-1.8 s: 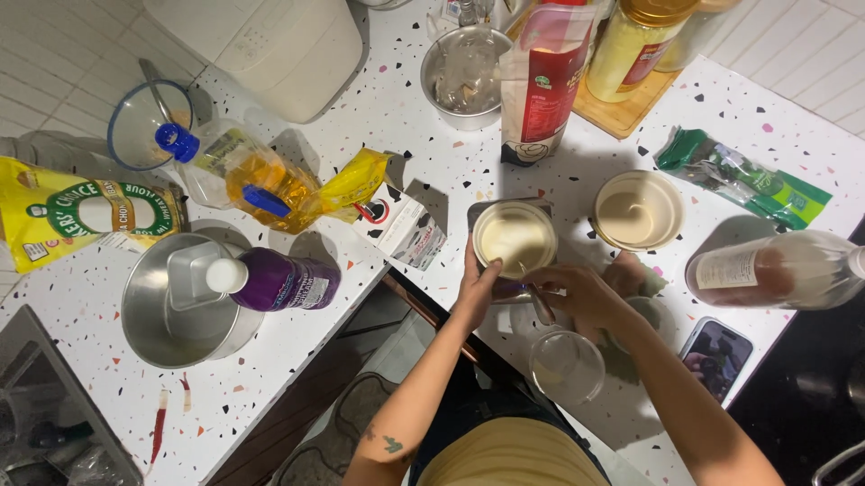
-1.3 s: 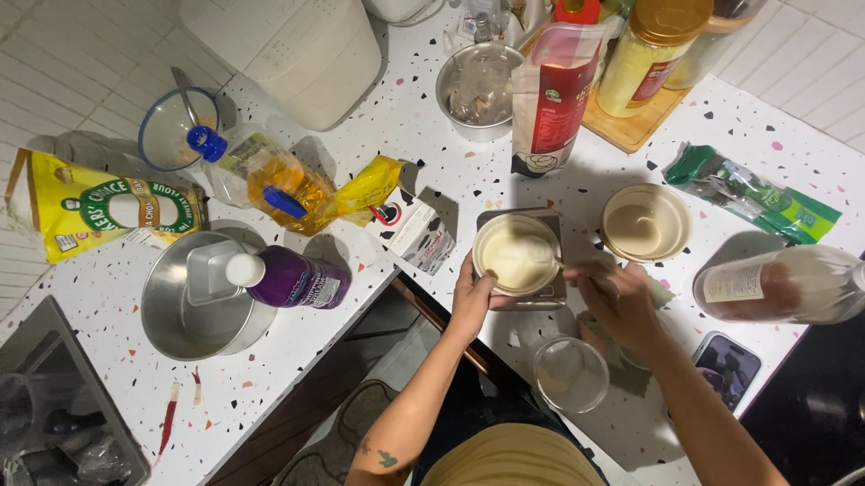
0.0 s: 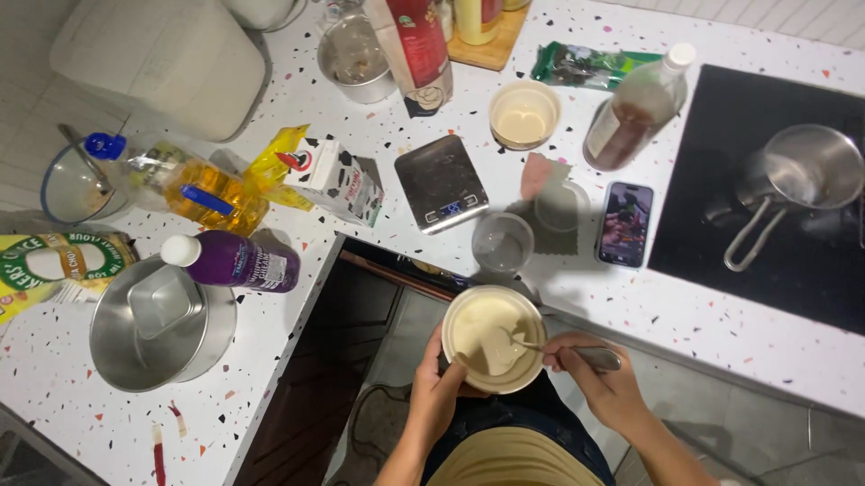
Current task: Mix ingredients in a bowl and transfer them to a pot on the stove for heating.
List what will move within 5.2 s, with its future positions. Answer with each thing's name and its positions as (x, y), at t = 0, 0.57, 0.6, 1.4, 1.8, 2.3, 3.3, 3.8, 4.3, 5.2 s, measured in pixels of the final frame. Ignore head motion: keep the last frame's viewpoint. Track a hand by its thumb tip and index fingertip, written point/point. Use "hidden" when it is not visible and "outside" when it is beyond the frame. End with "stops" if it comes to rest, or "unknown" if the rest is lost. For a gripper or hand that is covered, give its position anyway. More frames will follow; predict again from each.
paper bowl of cream mixture: (493, 339) (656, 362) (662, 363) (721, 345) (719, 343) (726, 344) (724, 343) stops
metal spoon: (551, 350) (724, 373) (729, 374) (767, 363) (768, 363) (781, 352) (782, 350) (788, 344) (782, 346) (786, 339)
left hand: (461, 361)/(450, 320) (609, 371)/(597, 325) (616, 370)/(603, 326) (676, 365)/(656, 322) (676, 365)/(656, 320) (683, 361)/(664, 318) stops
right hand: (567, 348)/(549, 349) (735, 380)/(713, 371) (740, 378)/(718, 369) (779, 368)/(758, 362) (784, 366)/(765, 359) (792, 357)/(772, 350) (801, 361)/(779, 350) (795, 346)/(775, 341) (789, 345)/(770, 342) (794, 338)/(776, 337)

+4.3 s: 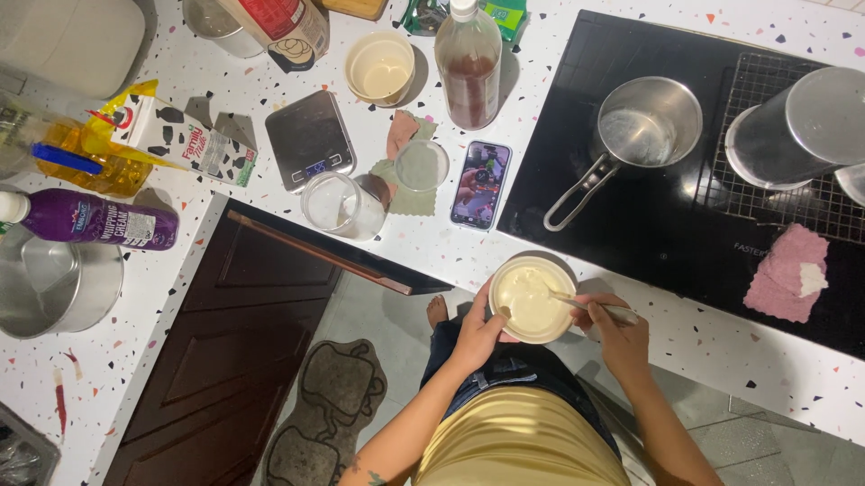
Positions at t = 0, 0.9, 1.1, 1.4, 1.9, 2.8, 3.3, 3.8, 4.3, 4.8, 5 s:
metal spoon: (581, 302) (584, 298) (576, 306) (572, 311) (572, 305) (581, 310) (583, 320) (562, 294) (559, 289) (521, 283) (524, 279)
left hand: (503, 317)/(497, 277) (503, 317)/(496, 275) (505, 314)/(497, 275) (508, 316)/(501, 275) (507, 312)/(496, 273) (507, 312)/(498, 273) (511, 311)/(501, 274) (389, 284)/(396, 266) (78, 149)/(38, 122) (113, 122)/(106, 113) (111, 123)/(105, 115)
right hand: (592, 302)/(582, 299) (596, 295)/(586, 294) (589, 299)/(581, 298) (589, 299)/(580, 298) (601, 289)/(592, 287) (596, 301)/(586, 300) (604, 301)/(593, 299) (602, 280)/(594, 279) (614, 283)/(610, 286) (591, 309)/(590, 307) (586, 305)/(586, 302)

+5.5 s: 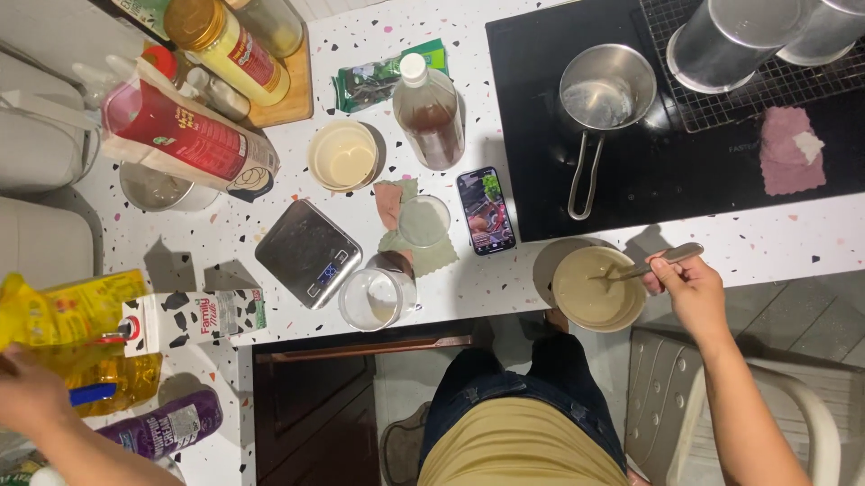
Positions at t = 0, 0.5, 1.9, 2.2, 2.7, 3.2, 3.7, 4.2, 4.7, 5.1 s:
metal spoon: (642, 267) (709, 268) stops
yellow tea pouch: (70, 317) (185, 470) (580, 298) (513, 269) (491, 282) (544, 260) (605, 234) (601, 222) (580, 234) (577, 232)
small tea bag with yellow tag: hidden hidden hidden hidden hidden (649, 222) (649, 192) hidden hidden hidden
left hand: (26, 363)/(24, 362) outside (763, 383)/(759, 359) (586, 365)/(504, 352) (456, 318)/(452, 280) (542, 280)/(482, 279) (655, 250)/(569, 251) (629, 271)/(518, 255) (601, 263)/(544, 241) (589, 256)/(540, 238)
right hand: (657, 263)/(652, 260) (671, 282)/(665, 284) (554, 296)/(531, 290) (521, 287)/(500, 281) (555, 278)/(530, 271) (652, 231)/(641, 221) (652, 260)/(644, 211) (644, 254)/(640, 213) (627, 266)/(622, 223) (621, 259)/(618, 220)

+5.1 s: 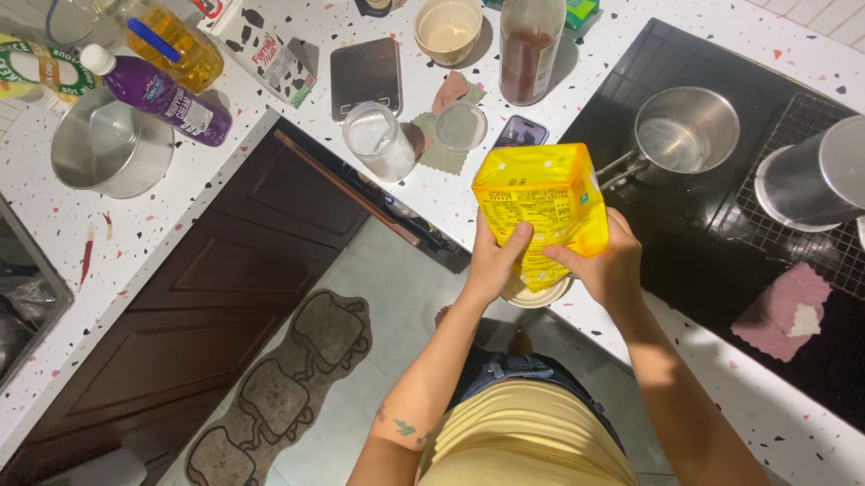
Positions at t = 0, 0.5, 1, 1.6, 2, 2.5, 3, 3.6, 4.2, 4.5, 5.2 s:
yellow tea pouch: (539, 213) (526, 207) (512, 201) (516, 202) (497, 202) (491, 193) (507, 215) (508, 221) (663, 239) (779, 363) (733, 375)
small tea bag with yellow tag: hidden hidden (596, 203) (594, 220) (592, 231) (601, 261) (586, 273) (585, 272) (738, 346) outside (783, 444)
left hand: (525, 226)/(508, 193) (511, 220)/(502, 193) (499, 214)/(488, 190) (497, 209)/(492, 186) (458, 198)/(496, 190) (453, 195)/(488, 185) (473, 210)/(515, 187) (477, 210)/(520, 187) (580, 232)/(623, 242) (480, 198)/(494, 180) (602, 256)/(612, 223)
right hand: (547, 252)/(571, 219) (551, 243)/(568, 214) (594, 217)/(588, 213) (584, 226)/(582, 224) (641, 201)/(594, 222) (588, 254)/(602, 254) (563, 259)/(563, 252) (558, 263)/(550, 255) (730, 293)/(728, 288) (859, 403)/(845, 400) (770, 406)/(795, 399)

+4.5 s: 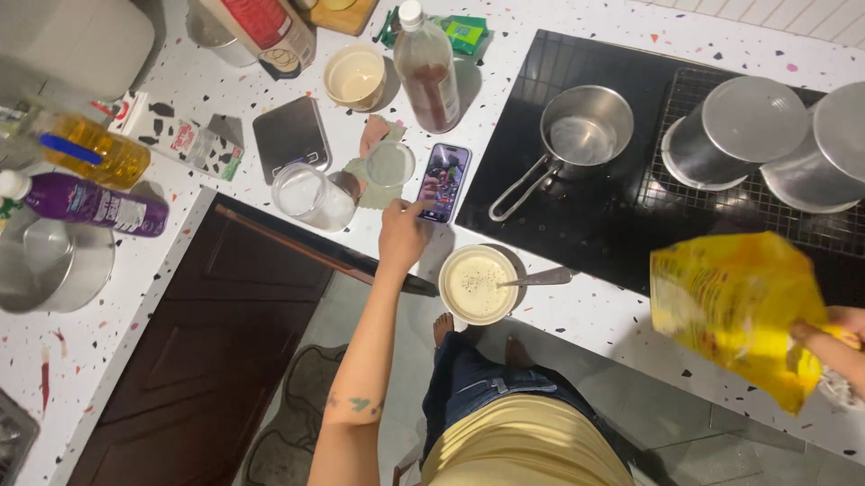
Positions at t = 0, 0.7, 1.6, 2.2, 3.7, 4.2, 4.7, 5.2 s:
paper bowl of cream mixture: (478, 283) (478, 283) (478, 283) (478, 283) (489, 284) (489, 282) (495, 287) (502, 289)
metal spoon: (532, 279) (532, 279) (532, 279) (532, 279) (532, 279) (537, 275) (543, 280) (556, 283)
yellow tea pouch: (737, 311) (692, 336) (718, 333) (724, 326) (790, 280) stops
small tea bag with yellow tag: (838, 386) (754, 389) (781, 336) (770, 333) hidden hidden hidden hidden
left hand: (423, 226)/(431, 205) (538, 258)/(536, 226) (728, 398)/(733, 355) (733, 376)/(739, 345) (462, 306)/(436, 276) (471, 313)/(448, 274) (474, 314)/(456, 274) (477, 315)/(460, 272)
right hand: (813, 330)/(802, 331) (733, 356)/(755, 343) (765, 322)/(776, 321) (759, 340)/(771, 297) (665, 314)/(676, 326) (541, 269)/(531, 272) (545, 276)/(537, 280) (564, 274)/(558, 276)

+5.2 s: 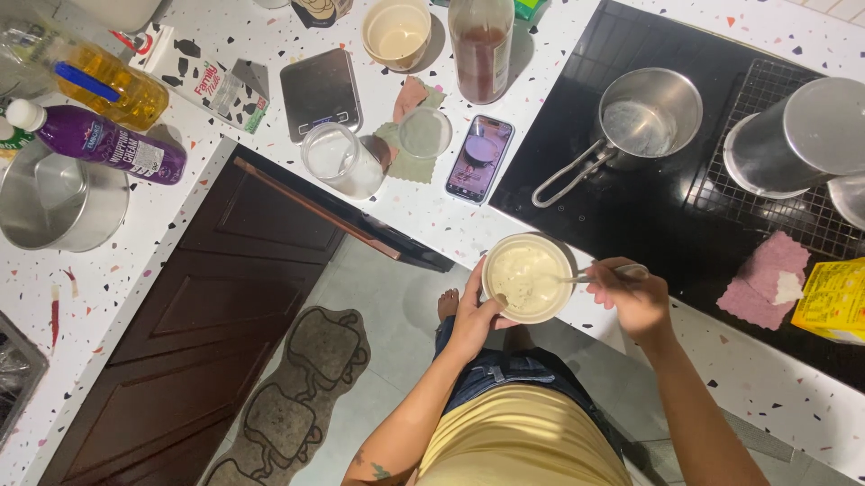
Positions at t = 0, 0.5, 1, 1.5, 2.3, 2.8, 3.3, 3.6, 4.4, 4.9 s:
metal spoon: (588, 278) (578, 282) (597, 279) (588, 295) (581, 297) (585, 288) (584, 301) (593, 288) (590, 291) (551, 298)
left hand: (500, 302)/(485, 256) (502, 304)/(491, 255) (508, 305)/(496, 258) (511, 306)/(500, 259) (507, 303)/(494, 255) (508, 304)/(497, 256) (511, 304)/(499, 255) (511, 304)/(499, 256) (505, 301)/(493, 252) (491, 284)/(482, 238)
right hand: (598, 270)/(589, 271) (595, 280)/(585, 276) (608, 276)/(602, 273) (587, 298)/(584, 295) (596, 300)/(579, 297) (591, 298)/(581, 287) (598, 307)/(584, 302) (602, 300)/(592, 290) (599, 304)/(591, 292) (571, 317)/(563, 308)

